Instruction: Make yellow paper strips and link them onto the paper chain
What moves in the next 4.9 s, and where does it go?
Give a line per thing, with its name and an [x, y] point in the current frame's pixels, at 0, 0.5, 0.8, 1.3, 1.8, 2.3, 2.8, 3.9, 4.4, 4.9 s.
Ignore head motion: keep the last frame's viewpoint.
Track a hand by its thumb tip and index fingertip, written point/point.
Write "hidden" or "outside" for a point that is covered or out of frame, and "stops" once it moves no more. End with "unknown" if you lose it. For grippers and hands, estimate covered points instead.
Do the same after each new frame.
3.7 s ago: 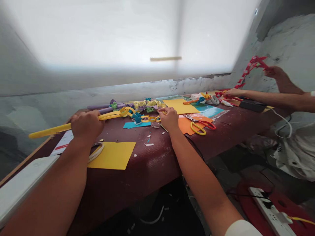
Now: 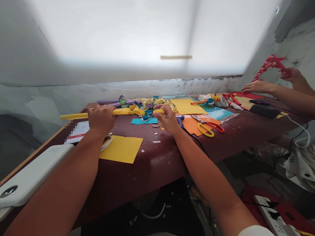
yellow paper wand with yellow and teal chain: [122, 111] [118, 108] [122, 110] [122, 115] [125, 116] [128, 116] [127, 116] [125, 111] [113, 111] [115, 112]
left hand: [116, 115]/[112, 108] [112, 110]/[106, 105] [117, 112]/[113, 106] unknown
right hand: [154, 111]/[156, 114] [157, 113]/[154, 109] [158, 112]/[153, 110] [157, 121]/[157, 108] [161, 129]/[161, 124] [184, 112]/[182, 110] [197, 124]/[200, 124] [179, 118]/[183, 121] [151, 127]/[154, 118] [134, 156]/[132, 157]

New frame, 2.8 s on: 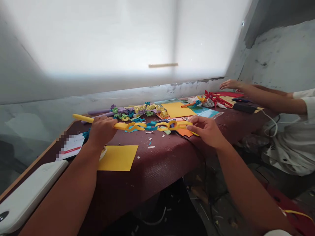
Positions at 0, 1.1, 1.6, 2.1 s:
yellow paper wand with yellow and teal chain: [121, 126] [118, 120] [107, 122] [109, 124]
left hand: [119, 127]/[116, 122] [112, 122]/[111, 116] [106, 124]/[103, 121] [104, 148]/[104, 139]
right hand: [185, 127]/[188, 126] [170, 123]/[174, 125] [145, 134]/[147, 124] [131, 163]/[128, 165]

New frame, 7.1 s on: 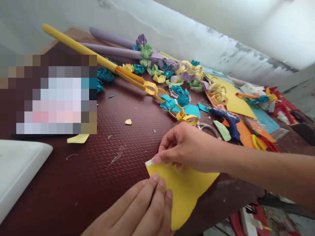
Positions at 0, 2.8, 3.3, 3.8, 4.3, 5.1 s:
small yellow paper sheet: [183, 190] [196, 211] [181, 207] [175, 209] [185, 225] [179, 208]
right hand: [147, 166]/[163, 164] [194, 174]/[200, 169] [206, 157]/[200, 146] [200, 153]/[191, 141] [206, 159]/[201, 150] [203, 148]/[196, 149]

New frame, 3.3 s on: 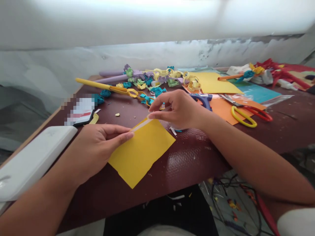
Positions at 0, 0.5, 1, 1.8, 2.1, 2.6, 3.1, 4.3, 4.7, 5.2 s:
small yellow paper sheet: [141, 152] [137, 154] [138, 156] [139, 152] [142, 150] [152, 161] [159, 142] [157, 141] [162, 129] [163, 133]
thin white tape roll: [173, 128] [173, 128] [173, 128] [173, 128] [173, 128] [173, 128] [177, 108] [168, 104] [164, 87] [174, 92]
left hand: [137, 135]/[134, 131] [134, 136]/[127, 137] [150, 130]/[144, 130] [157, 118]/[151, 125] [153, 115]/[151, 122] [168, 127]/[159, 132] [173, 113]/[166, 117] [163, 109]/[167, 113] [160, 100]/[159, 101] [164, 104]/[161, 106]
right hand: [149, 116]/[151, 113] [151, 117]/[144, 111] [151, 118]/[145, 112] [154, 115]/[151, 117] [152, 114]/[149, 117] [171, 86]/[165, 67] [187, 77]/[187, 47] [164, 109]/[170, 64] [170, 83]/[166, 77] [173, 88]/[176, 82]

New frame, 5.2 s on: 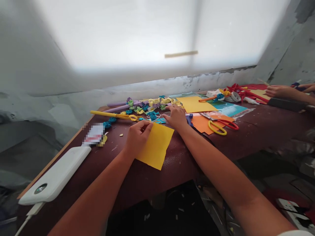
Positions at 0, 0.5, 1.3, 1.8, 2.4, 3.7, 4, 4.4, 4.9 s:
small yellow paper sheet: [155, 146] [157, 159] [148, 155] [145, 178] [142, 215] [139, 199] [140, 200] [141, 193] [146, 202]
thin white tape roll: [162, 116] [169, 118] stops
left hand: [154, 124]/[153, 126] [135, 152]/[135, 162] [140, 166]/[143, 174] unknown
right hand: [162, 113]/[164, 109] [157, 154]/[158, 152] [148, 177]/[137, 167] [158, 169]/[158, 166] [138, 200]/[157, 200] [142, 182]/[136, 182] [142, 184]/[136, 184] [144, 184]/[135, 185] [146, 181]/[138, 181]

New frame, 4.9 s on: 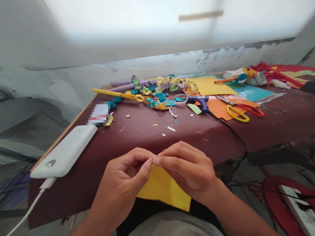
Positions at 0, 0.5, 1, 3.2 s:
small yellow paper sheet: [162, 187] [158, 188] [163, 185] [148, 136]
left hand: [158, 162]/[158, 163] [159, 171]/[162, 169] [161, 171]/[165, 170] [129, 121]/[125, 125]
right hand: [162, 165]/[153, 165] [163, 172]/[154, 169] [162, 171]/[161, 172] [165, 156]/[162, 144]

